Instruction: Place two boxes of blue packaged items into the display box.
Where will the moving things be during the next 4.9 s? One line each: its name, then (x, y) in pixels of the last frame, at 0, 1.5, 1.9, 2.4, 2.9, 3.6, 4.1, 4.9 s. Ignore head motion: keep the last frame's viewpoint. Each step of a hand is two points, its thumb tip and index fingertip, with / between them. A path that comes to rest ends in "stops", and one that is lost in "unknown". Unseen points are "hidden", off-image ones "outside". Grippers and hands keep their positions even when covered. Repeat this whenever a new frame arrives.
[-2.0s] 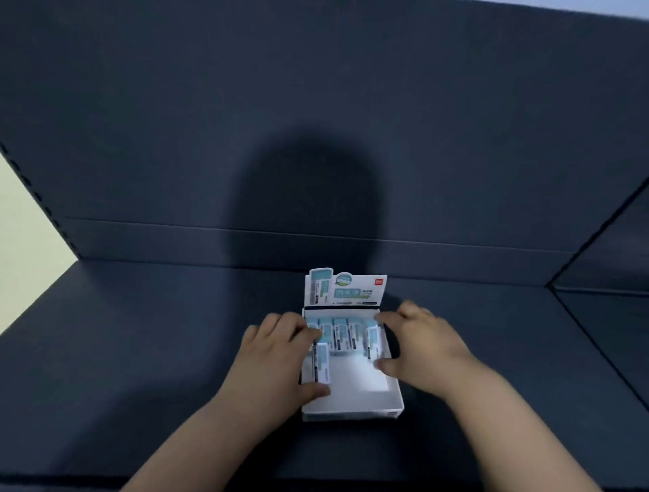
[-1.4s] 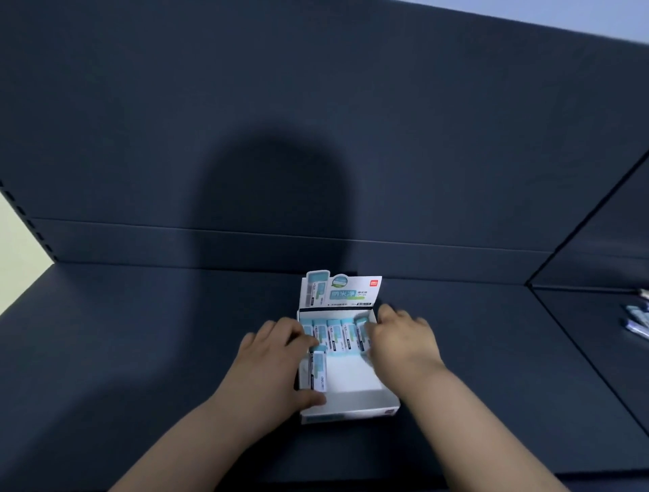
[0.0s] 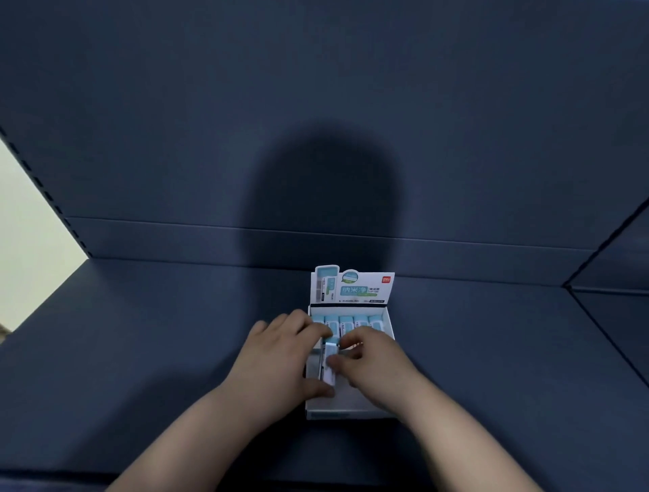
blue packaged eraser: (330, 362) (314, 365) (314, 365) (314, 365) (314, 365) hidden hidden hidden
left hand: (339, 390)/(339, 326) (318, 354)/(325, 318) (335, 363)/(334, 321) (406, 377)/(396, 356) (625, 432)/(583, 382) outside outside outside
right hand: (324, 355)/(333, 345) (352, 347)/(357, 313) (380, 355)/(385, 312) (430, 370)/(441, 321) outside outside outside outside

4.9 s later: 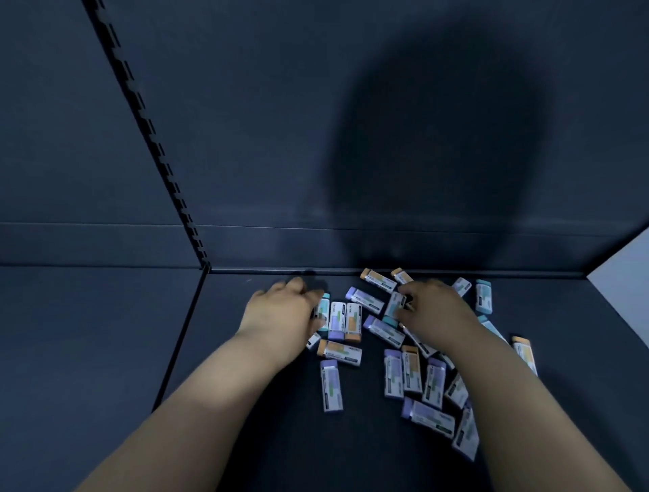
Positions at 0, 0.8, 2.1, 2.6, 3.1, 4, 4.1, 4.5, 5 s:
blue packaged eraser: (322, 311) (312, 324) (297, 388) (306, 402) (290, 420) outside outside outside outside
blue packaged eraser: (393, 307) (378, 321) (350, 393) (352, 394) (329, 421) outside outside outside outside
left hand: (328, 306)/(327, 274) (320, 331)/(321, 285) (310, 413)/(303, 343) (316, 430)/(308, 351) (306, 451)/(291, 371) outside outside outside outside
right hand: (394, 304)/(396, 278) (369, 320)/(384, 297) (363, 397)/(350, 355) (339, 427)/(347, 354) (319, 455)/(310, 370) outside outside outside outside

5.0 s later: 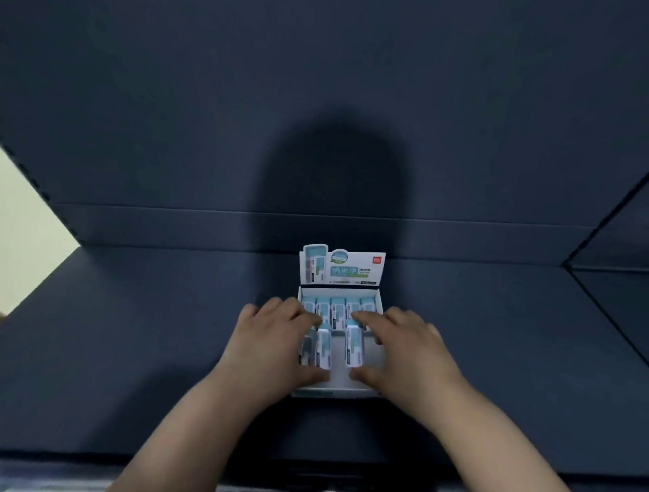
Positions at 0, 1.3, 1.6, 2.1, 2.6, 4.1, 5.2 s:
blue packaged eraser: (354, 343) (338, 351) (336, 351) (338, 354) (338, 354) hidden hidden
left hand: (335, 366)/(330, 303) (331, 366)/(329, 318) (331, 363)/(332, 314) (322, 321)/(324, 285) (478, 351)/(467, 322) outside outside
right hand: (342, 359)/(347, 294) (328, 365)/(337, 332) (327, 364)/(337, 334) (373, 335)/(381, 302) (529, 356)/(524, 319) outside outside

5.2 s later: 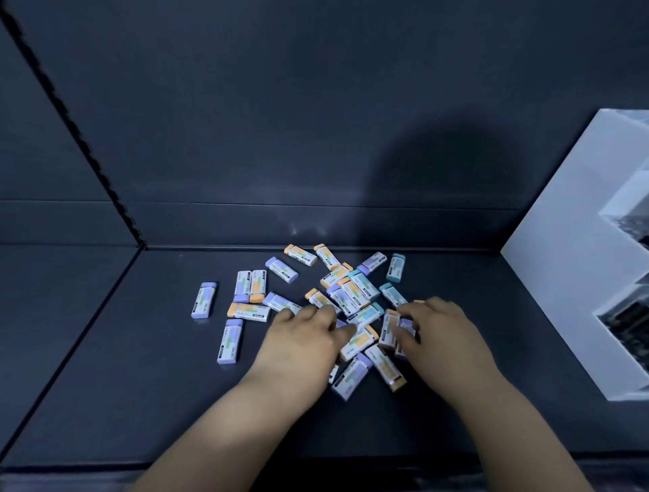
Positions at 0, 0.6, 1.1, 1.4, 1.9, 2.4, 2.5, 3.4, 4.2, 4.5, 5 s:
blue packaged eraser: (366, 315) (366, 315) (371, 317) (366, 316) (325, 323) (314, 339) (312, 338) (49, 344) outside outside outside
blue packaged eraser: (393, 295) (393, 295) (392, 296) (394, 297) (367, 311) (335, 331) (331, 331) (42, 336) outside outside outside
left hand: (335, 345)/(361, 309) (347, 302)/(393, 278) (355, 311)/(395, 292) (358, 321)/(386, 286) (336, 332)/(335, 280) (326, 358)/(329, 297) (324, 355)/(328, 295) (21, 419)/(40, 336) outside outside outside
right hand: (395, 318)/(393, 296) (402, 299)/(387, 266) (396, 307)/(377, 274) (392, 310)/(379, 275) (355, 329)/(351, 280) (321, 352)/(324, 299) (318, 353)/(322, 297) (17, 358)/(53, 285) outside outside outside

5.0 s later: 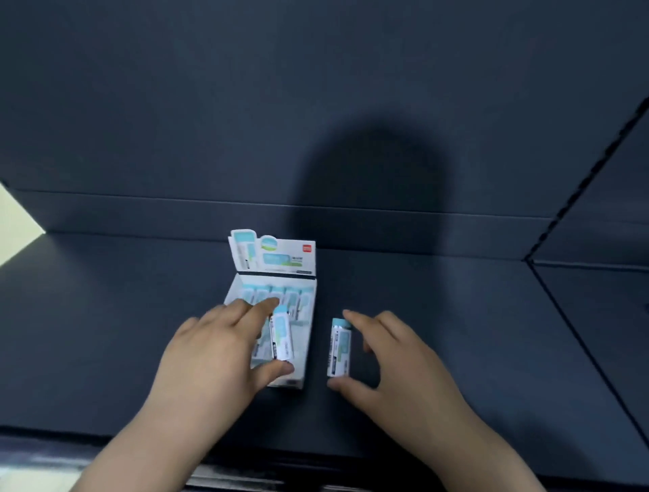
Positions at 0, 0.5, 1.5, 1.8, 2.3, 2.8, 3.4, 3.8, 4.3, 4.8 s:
blue packaged eraser: (340, 348) (299, 333) (292, 330) (295, 334) (294, 339) stops
left hand: (283, 394)/(268, 320) (286, 341)/(290, 275) (285, 356)/(290, 294) (286, 345)/(295, 299) (272, 341)/(282, 297) (244, 319)/(251, 282) (255, 325)/(261, 296) (380, 358)/(365, 315) (587, 433)/(548, 382) outside
right hand: (323, 376)/(337, 293) (277, 355)/(305, 283) (273, 339)/(291, 276) (279, 343)/(292, 296) (284, 340)/(291, 312) (280, 331)/(293, 300) (298, 320)/(319, 264) (409, 360)/(423, 290) outside outside

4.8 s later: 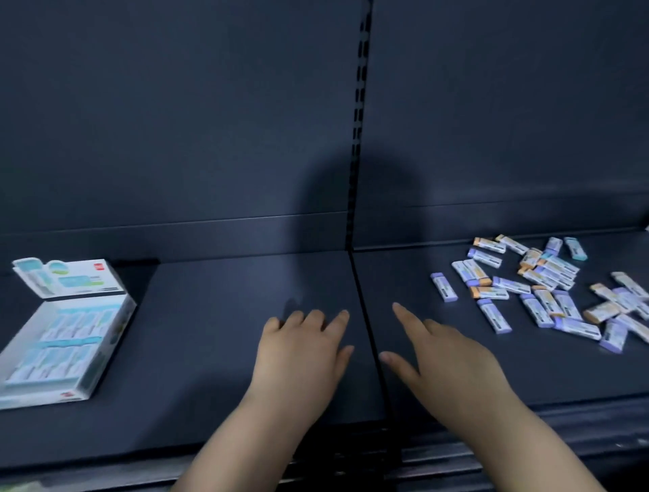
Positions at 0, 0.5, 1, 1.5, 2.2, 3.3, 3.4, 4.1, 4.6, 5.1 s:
blue packaged eraser: (561, 265) (561, 265) (561, 265) (561, 265) (550, 257) (552, 297) (556, 304) (543, 323) (534, 316) (548, 325)
blue packaged eraser: (575, 249) (575, 249) (575, 249) (575, 249) (575, 249) (575, 249) (575, 249) (572, 246) (570, 245) (581, 313)
left hand: (358, 334)/(355, 286) (494, 327)/(479, 290) (573, 335)/(545, 311) (565, 312)/(543, 290) (564, 305)/(543, 280) (540, 324)/(531, 288) (541, 335)/(536, 298) (540, 356)/(538, 329) (532, 346)/(530, 321) (551, 358)/(548, 330)
right hand: (374, 344)/(388, 283) (530, 329)/(525, 273) (620, 310)/(603, 265) (612, 285)/(595, 250) (566, 259)/(550, 250) (563, 302)/(545, 289) (566, 306)/(548, 291) (570, 248)/(579, 253) (574, 252)/(583, 250) (590, 312)/(575, 303)

